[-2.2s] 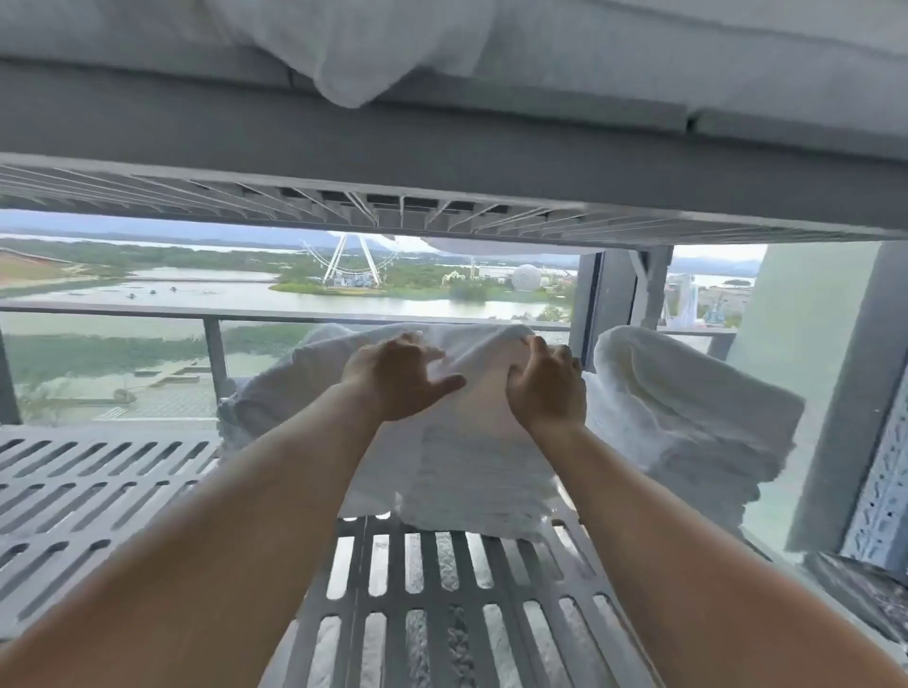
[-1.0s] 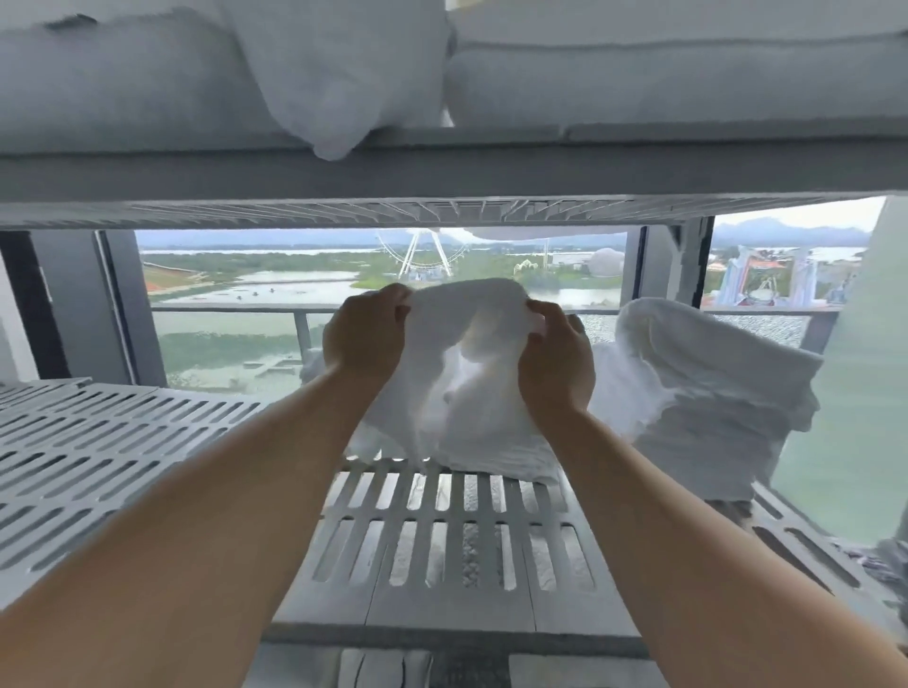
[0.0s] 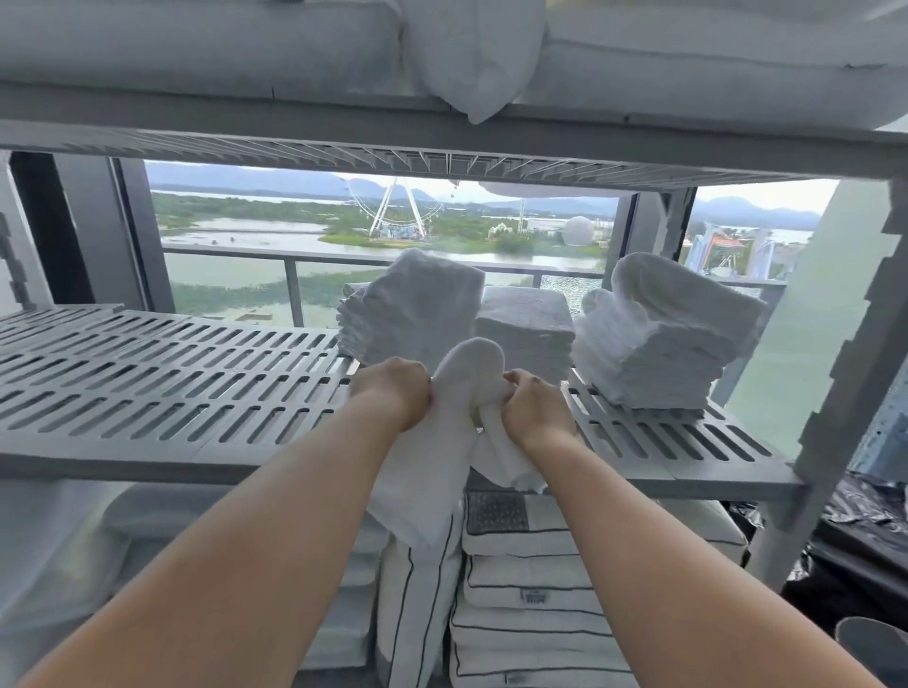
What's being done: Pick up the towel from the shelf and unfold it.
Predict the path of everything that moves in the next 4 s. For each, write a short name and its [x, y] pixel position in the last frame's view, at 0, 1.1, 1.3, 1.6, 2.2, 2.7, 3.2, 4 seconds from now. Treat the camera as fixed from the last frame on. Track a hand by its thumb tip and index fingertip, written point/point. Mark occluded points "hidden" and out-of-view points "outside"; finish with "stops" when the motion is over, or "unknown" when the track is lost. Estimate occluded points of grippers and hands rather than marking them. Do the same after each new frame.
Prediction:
white towel: [454, 423] [452, 372] stops
white towel: [423, 305] [423, 305] [423, 305] [415, 305] [408, 297] [321, 292] [266, 299] [307, 416]
left hand: [416, 387]/[416, 392] [373, 299]/[355, 291] [381, 277]/[357, 264] [399, 269]/[375, 281] [375, 242]/[370, 247] [263, 227]/[264, 236] [205, 237]/[205, 243] [278, 362]/[280, 367]
right hand: [521, 394]/[504, 374] [449, 286]/[448, 290] [454, 280]/[452, 286] [450, 279]/[466, 268] [462, 256]/[464, 238] [343, 219]/[337, 198] [270, 220]/[260, 203] [324, 352]/[316, 347]

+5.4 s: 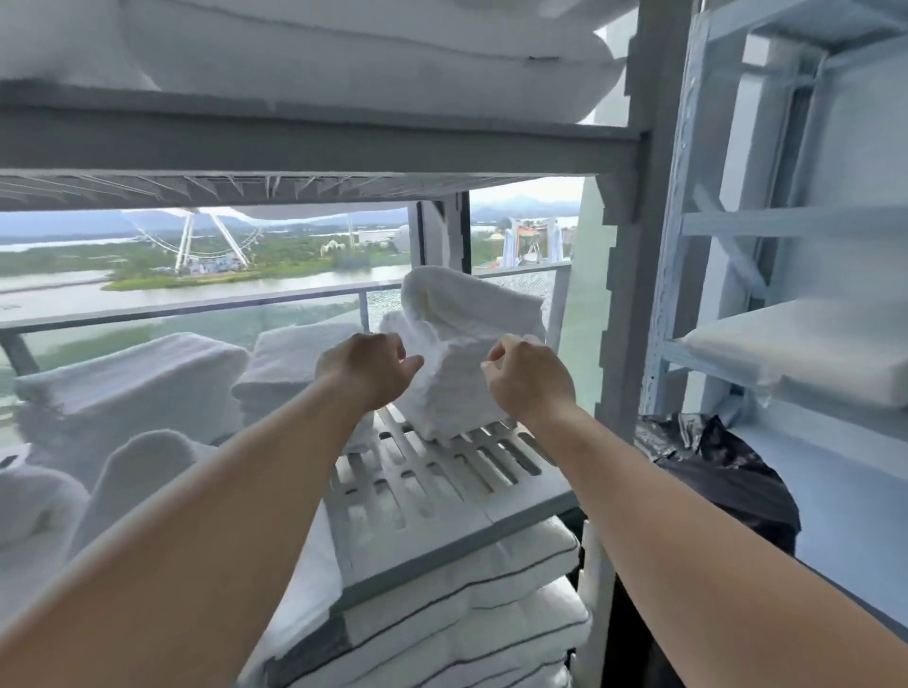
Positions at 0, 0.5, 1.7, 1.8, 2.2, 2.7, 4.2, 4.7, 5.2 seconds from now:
white towel: [31, 528] [31, 528] [31, 528] [31, 528] [31, 528] [31, 528] [31, 528] outside outside
white towel: [472, 306] [458, 301] [452, 304] [448, 322] [417, 368] [413, 392] [449, 443] stops
left hand: [418, 352]/[398, 356] [439, 309]/[422, 309] [420, 268]/[419, 234] [418, 270]/[418, 237] [391, 315]/[396, 278] [318, 351]/[346, 329] [183, 457]/[170, 422] outside outside
right hand: [490, 361]/[495, 361] [484, 316]/[493, 304] [508, 272]/[506, 273] [510, 277]/[507, 278] [505, 298]/[502, 304] [537, 332]/[528, 339] [275, 433]/[277, 434] outside outside/[23, 475]

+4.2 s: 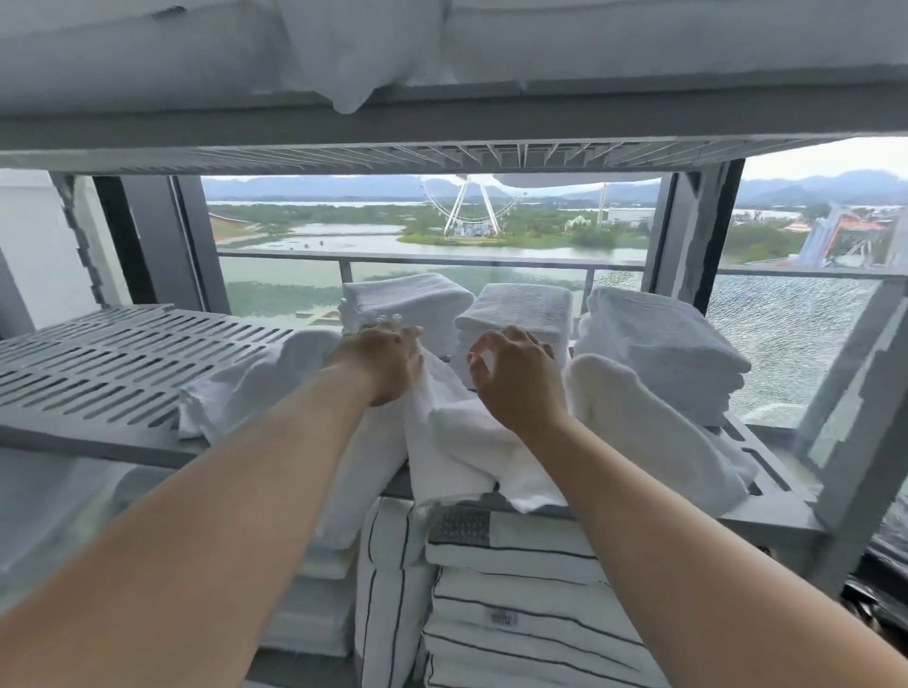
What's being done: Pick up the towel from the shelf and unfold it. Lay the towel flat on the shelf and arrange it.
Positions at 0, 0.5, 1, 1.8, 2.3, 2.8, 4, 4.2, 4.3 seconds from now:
white towel: [263, 383] [311, 397] [313, 405] [249, 360] [170, 355] [159, 366] [168, 360] stops
left hand: [418, 352]/[417, 327] [278, 376]/[271, 340] [273, 395]/[269, 363] [194, 318]/[196, 329] [130, 315]/[126, 322] [92, 318]/[107, 321] [130, 374]/[151, 361] [135, 357]/[153, 360] [126, 349]/[139, 357]
right hand: [478, 353]/[479, 356] [298, 345]/[309, 331] [309, 351]/[341, 338] [243, 290]/[258, 298] [169, 279]/[182, 296] [170, 311]/[190, 308] [172, 346]/[194, 363] [150, 369]/[188, 361] [172, 367]/[189, 354]

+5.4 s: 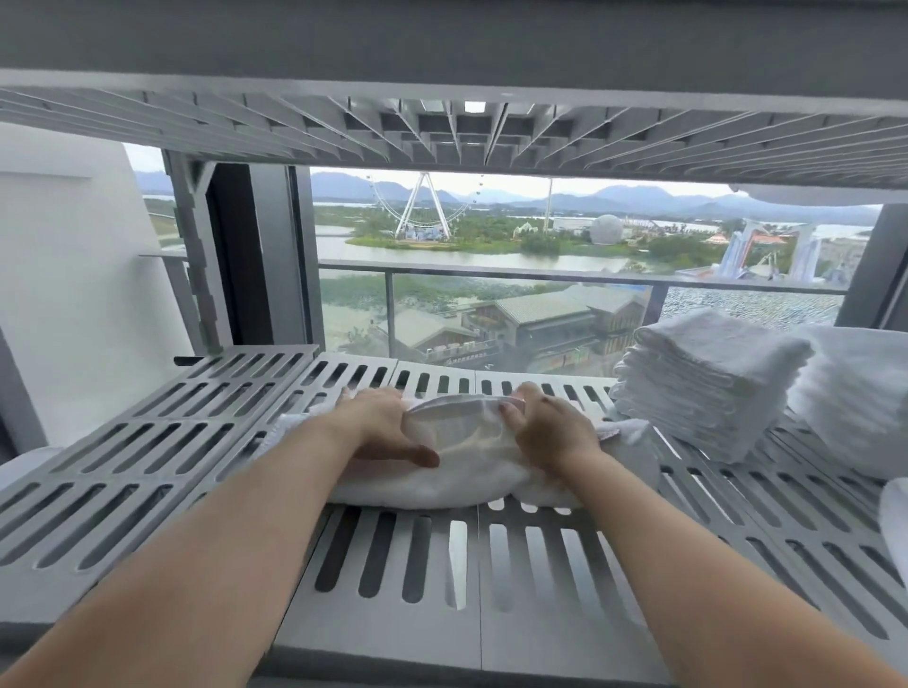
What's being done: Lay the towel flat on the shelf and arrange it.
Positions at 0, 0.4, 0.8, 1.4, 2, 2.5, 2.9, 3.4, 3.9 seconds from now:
white towel: [465, 454] [466, 446] [476, 338] [471, 392] [435, 422] [451, 451] [456, 454] [458, 454] [440, 450]
left hand: [444, 460]/[413, 436] [412, 391]/[407, 383] [401, 372]/[398, 364] [388, 398]/[400, 402] [335, 465]/[337, 447] [545, 535]/[556, 512] [546, 516]/[531, 524] [526, 497]/[532, 496] [595, 515]/[589, 479]
right hand: [506, 403]/[520, 401] [487, 406]/[506, 409] [515, 351]/[513, 358] [543, 422]/[530, 423] [577, 480]/[563, 473] [628, 517]/[603, 501] [634, 530]/[611, 527] [658, 509]/[626, 484] [640, 501]/[626, 501]

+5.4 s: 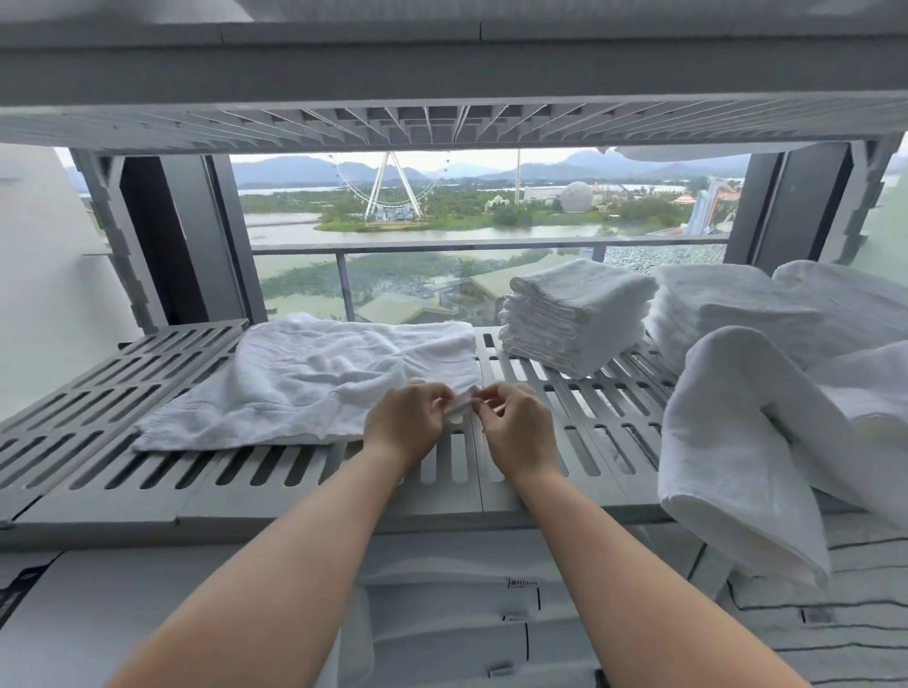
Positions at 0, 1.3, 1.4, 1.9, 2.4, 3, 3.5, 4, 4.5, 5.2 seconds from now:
white towel: [333, 380] [344, 380] [344, 380] [351, 375] [319, 369] [293, 370] [284, 373] [292, 371] stops
left hand: [437, 397]/[451, 396] [472, 403]/[455, 416] [464, 405]/[456, 414] [366, 418]/[372, 422] [316, 397]/[322, 401] [193, 406]/[188, 404] [176, 407]/[169, 405] [183, 403]/[177, 394] [177, 405]/[185, 404] [142, 409]/[176, 408]
right hand: [478, 400]/[477, 398] [481, 414]/[470, 392] [481, 412]/[471, 405] [489, 388]/[486, 384] [381, 391]/[374, 399] [318, 390]/[334, 404] stops

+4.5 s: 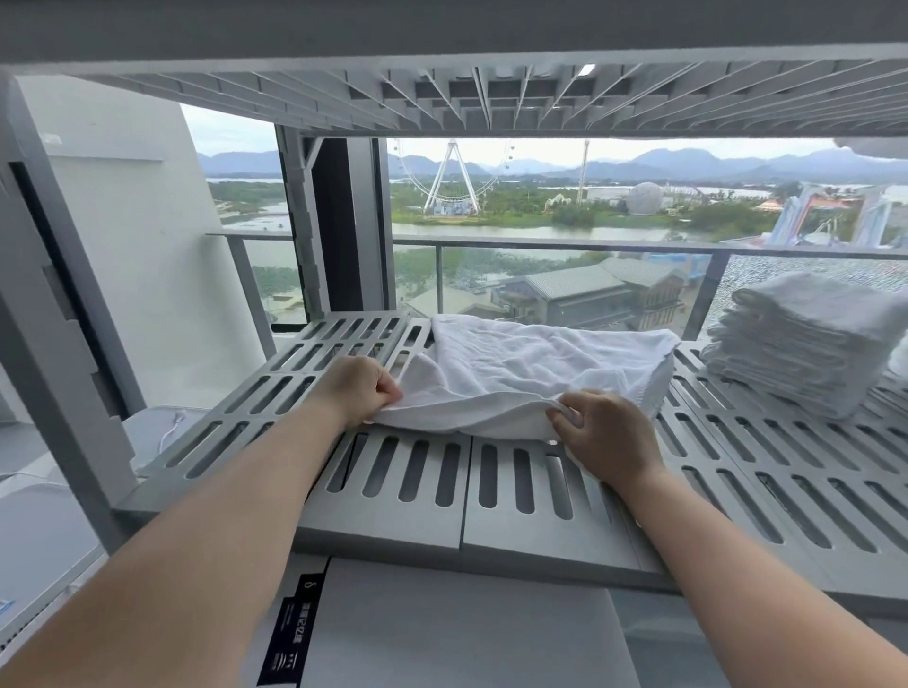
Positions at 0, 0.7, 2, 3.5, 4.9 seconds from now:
white towel: [525, 377] [527, 379] [532, 372] [578, 309] [624, 404]
left hand: [390, 401]/[396, 400] [362, 403]/[389, 404] [398, 395]/[400, 397] [415, 303]/[417, 299] [388, 442]/[410, 451]
right hand: [554, 409]/[572, 426] [553, 408]/[573, 428] [568, 388]/[581, 406] [736, 307]/[721, 301] [839, 479]/[809, 481]

